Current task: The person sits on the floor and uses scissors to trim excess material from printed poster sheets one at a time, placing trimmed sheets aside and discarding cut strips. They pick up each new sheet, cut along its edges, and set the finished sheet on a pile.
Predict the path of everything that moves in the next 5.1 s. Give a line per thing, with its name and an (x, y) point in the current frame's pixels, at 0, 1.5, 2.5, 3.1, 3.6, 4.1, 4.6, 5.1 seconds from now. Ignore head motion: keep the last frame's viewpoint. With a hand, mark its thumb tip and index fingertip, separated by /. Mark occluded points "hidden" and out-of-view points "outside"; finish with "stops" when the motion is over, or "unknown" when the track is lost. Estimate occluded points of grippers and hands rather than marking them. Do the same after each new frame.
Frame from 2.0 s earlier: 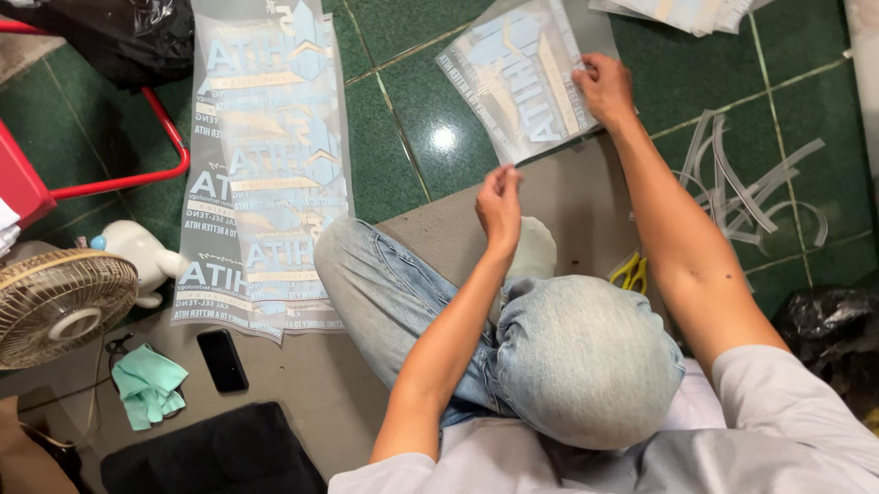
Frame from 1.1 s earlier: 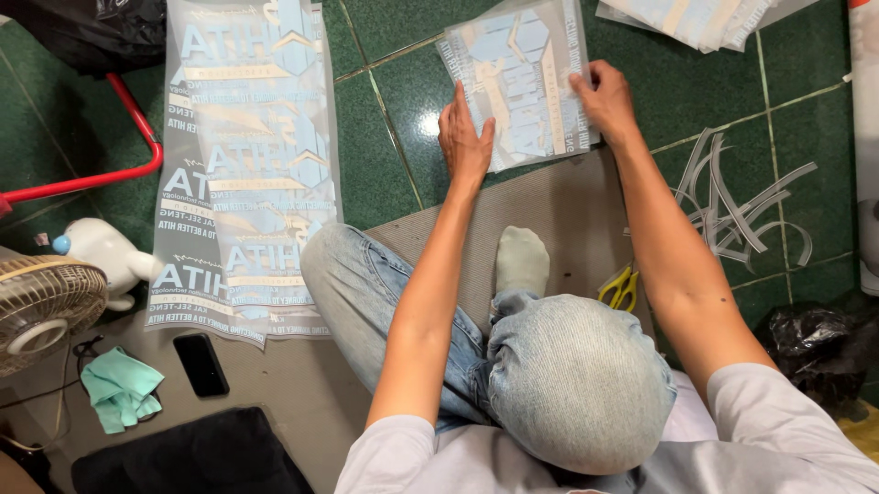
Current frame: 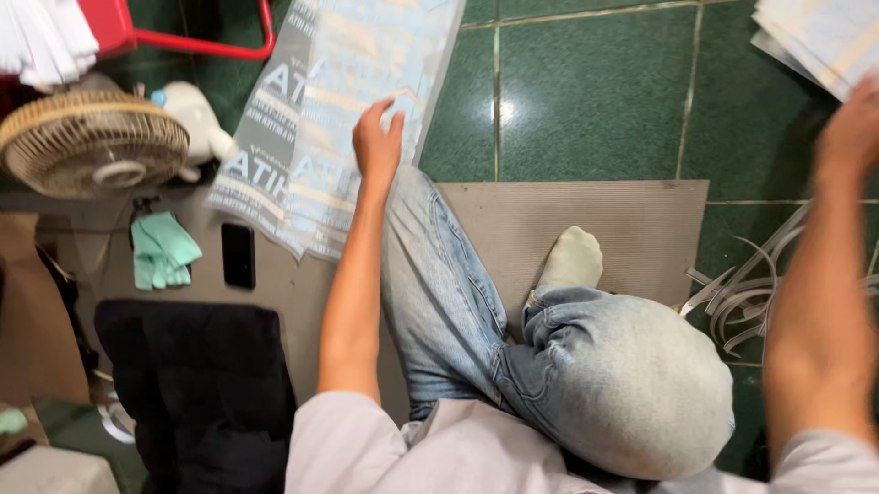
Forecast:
yellow-handled scissors: hidden (671, 313) (632, 227) (606, 159) (606, 156) (604, 151) (605, 142) (606, 122)
stack of translucent printed sheets: (824, 38) (868, 44) stops
translucent HITA poster sheet: (360, 110) (423, 77) (523, 64) (533, 59) (538, 61) stops
left hand: (401, 107)/(390, 92) (509, 77)/(518, 68) (585, 124)/(583, 131) (591, 91)/(592, 99) (590, 97)/(590, 101) (589, 100)/(591, 108) (591, 108)/(592, 117) (590, 112)/(589, 125)
right hand: (832, 89)/(836, 79) (643, 323)/(680, 316) (621, 242)/(615, 231) (597, 172)/(591, 172) (592, 171)/(592, 170) (590, 170)/(590, 169) (590, 160)/(590, 159) (592, 140)/(590, 142)

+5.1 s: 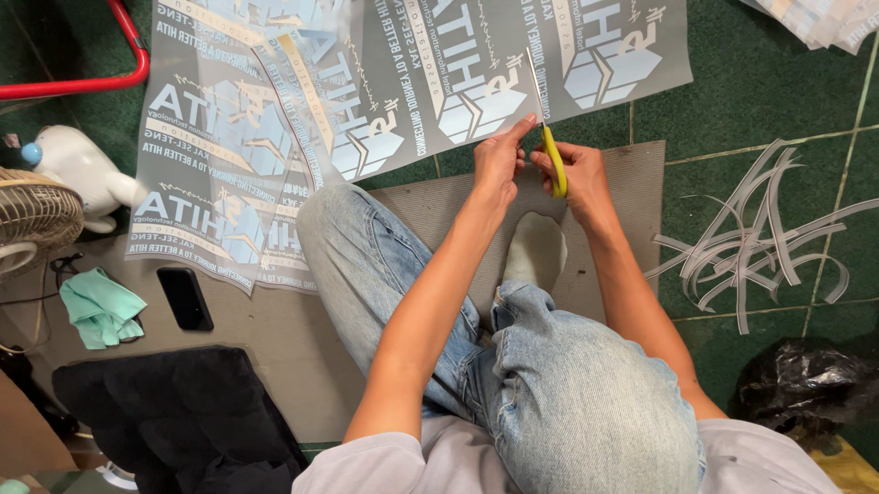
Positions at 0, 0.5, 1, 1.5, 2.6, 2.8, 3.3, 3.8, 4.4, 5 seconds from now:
yellow-handled scissors: (547, 132) (543, 100) (541, 59) (533, 18) (619, 45) (555, 152) (523, 171) (523, 158) (522, 145) (521, 114)
translucent HITA poster sheet: (464, 71) (464, 69) (467, 61) (463, 55) (448, 56) (453, 58) (463, 51) (466, 46) (470, 48) (480, 47)
left hand: (529, 118)/(530, 129) (531, 121)/(526, 143) (534, 115)/(537, 128) (532, 107)/(535, 121) (461, 106)/(471, 105) (470, 102)/(474, 104) (483, 111)/(485, 109) (489, 109)/(490, 104) (494, 111)/(496, 108) (504, 113)/(513, 115)
right hand: (534, 154)/(533, 153) (536, 125)/(531, 132) (525, 78)/(521, 80) (509, 21)/(506, 32) (592, 61)/(610, 49) (546, 176)/(543, 168) (518, 191)/(514, 187) (513, 180)/(512, 175) (512, 169)/(509, 165) (512, 136)/(507, 140)

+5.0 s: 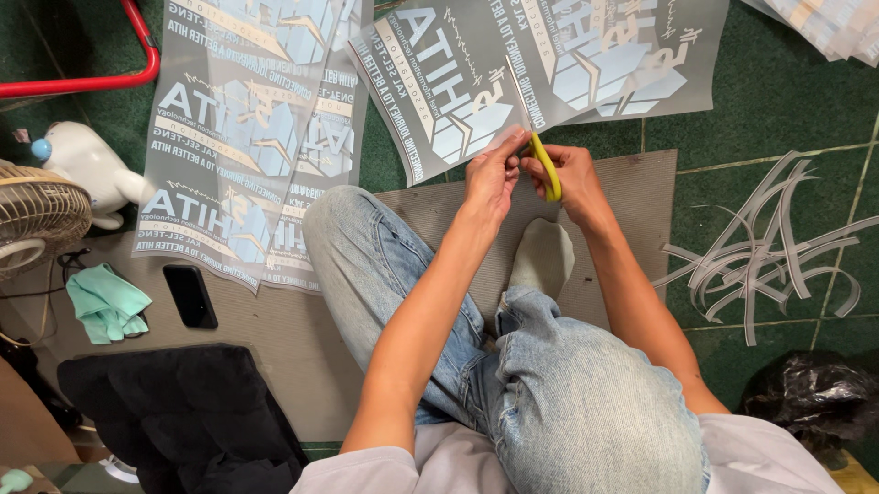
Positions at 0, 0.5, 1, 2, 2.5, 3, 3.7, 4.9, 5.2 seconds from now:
yellow-handled scissors: (534, 137) (529, 122) (525, 109) (516, 88) (507, 73) (515, 97) (612, 338) hidden hidden
translucent HITA poster sheet: (494, 71) (491, 73) (472, 84) (439, 106) (443, 115) (435, 135) (421, 172) stops
cut translucent HITA sheets: (651, 60) (651, 60) (651, 60) (651, 60) (651, 60) (651, 60) (651, 60) (599, 85) (608, 93)
left hand: (517, 135)/(526, 136) (516, 138)/(523, 138) (515, 142)/(520, 142) (516, 151)/(520, 150) (519, 164)/(522, 163) (515, 186)/(516, 180) (485, 212)/(498, 212) (490, 221)/(500, 217) (490, 221)/(500, 216)
right hand: (526, 159)/(520, 161) (520, 141)/(515, 143) (518, 126)/(514, 133) (507, 106)/(504, 104) (497, 93)/(496, 93) (502, 110)/(505, 98) (585, 349)/(603, 337) (628, 129)/(617, 136) (629, 160)/(614, 170)

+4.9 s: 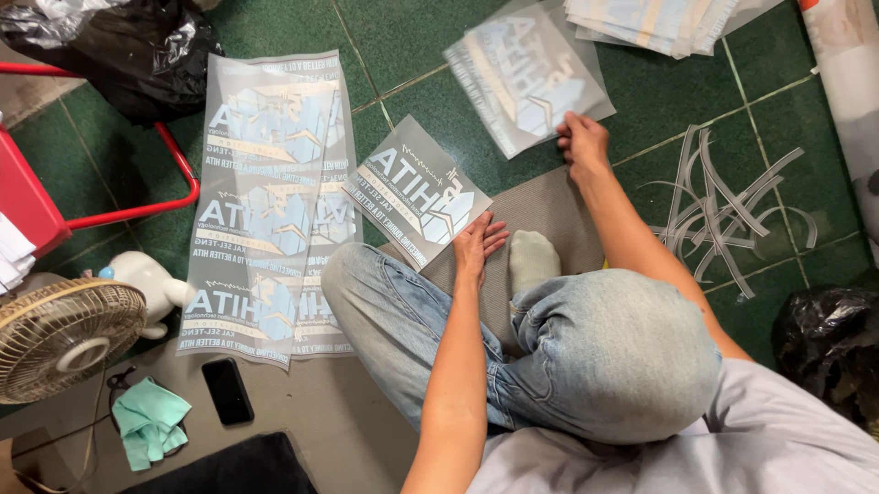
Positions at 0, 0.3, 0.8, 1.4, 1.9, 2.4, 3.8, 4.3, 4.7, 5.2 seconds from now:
yellow-handled scissors: hidden hidden hidden (624, 231) (624, 231) (624, 231) (624, 231) (647, 202) (636, 194) (583, 97)
translucent HITA poster sheet: (416, 189) (419, 190) (420, 190) (419, 186) (426, 185) (432, 187) (467, 133) (456, 85) (441, 92) (427, 99)
cut translucent HITA sheets: (529, 75) (539, 83) (540, 71) (548, 48) outside (681, 5) (681, 5) (681, 5) hidden hidden
left hand: (486, 210)/(494, 212) (486, 211)/(494, 211) (487, 209)/(495, 209) (489, 203)/(497, 204) (493, 200)/(502, 201) (495, 202)/(509, 204) (488, 151)/(490, 135) (443, 17)/(448, 22) unknown
right hand: (561, 99)/(556, 108) (573, 123)/(566, 137) (567, 100)/(563, 115) (604, 66)/(598, 64) outside (629, 174)/(630, 165) (630, 297)/(642, 271) (629, 267)/(645, 242) (634, 280)/(633, 256) (591, 219)/(583, 195)

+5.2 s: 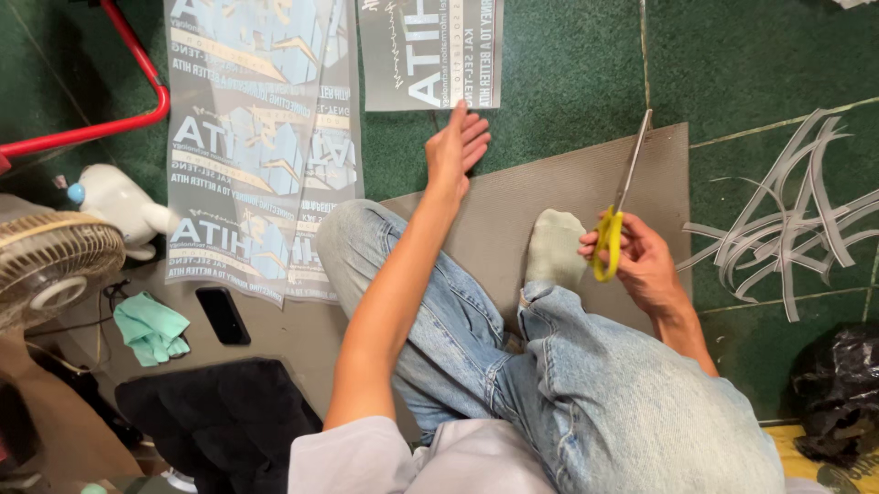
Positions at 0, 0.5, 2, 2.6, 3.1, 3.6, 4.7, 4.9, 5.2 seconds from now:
yellow-handled scissors: (615, 211) (552, 139) (478, 94) (480, 93) (478, 92) (478, 94) (492, 79) (490, 70) (490, 55)
translucent HITA poster sheet: (431, 48) (446, 49) (458, 57) (461, 58) (458, 59) (458, 60) (468, 53) stops
left hand: (463, 105)/(478, 116) (501, 83)/(510, 88) (514, 97)/(519, 96) (516, 98)/(521, 97) (514, 97)/(519, 96) (514, 98)/(519, 96) (527, 102)/(532, 108) stops
right hand: (601, 253)/(601, 217) (565, 199)/(565, 182) (522, 172)/(525, 165) (522, 171)/(525, 164) (520, 170)/(523, 163) (519, 171)/(523, 164) (528, 157)/(528, 152) (526, 151)/(527, 147) (527, 140)/(528, 136)

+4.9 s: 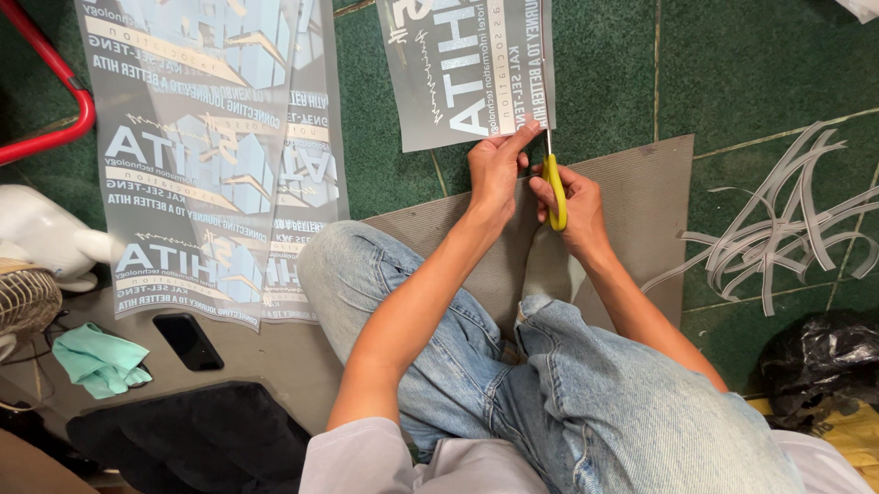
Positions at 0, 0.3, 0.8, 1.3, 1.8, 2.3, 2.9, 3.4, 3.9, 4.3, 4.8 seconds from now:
yellow-handled scissors: (551, 156) (553, 146) (556, 136) (560, 129) (558, 117) (561, 107) (566, 99) (571, 90) (570, 90) (581, 84) (587, 75)
translucent HITA poster sheet: (470, 67) (471, 65) (473, 67) (476, 65) (477, 60) (480, 61) (485, 64) (488, 66) (488, 68) (499, 75) (504, 83)
left hand: (533, 125)/(536, 129) (535, 127)/(539, 129) (538, 128)/(542, 132) (540, 129)/(546, 132) (539, 131)/(544, 134) (543, 133)/(548, 136) (547, 140)/(551, 139) (549, 145)/(552, 144) (551, 147)/(554, 144) (560, 159)/(564, 154) (567, 168)/(569, 164)
right hand: (533, 180)/(531, 173) (534, 169)/(533, 161) (537, 160)/(536, 152) (540, 148)/(536, 148) (541, 139)/(535, 140) (543, 132)/(538, 128) (545, 125)/(541, 118) (557, 110)/(549, 109) (555, 109)/(548, 110) (564, 101)/(555, 100) (570, 92)/(561, 93)

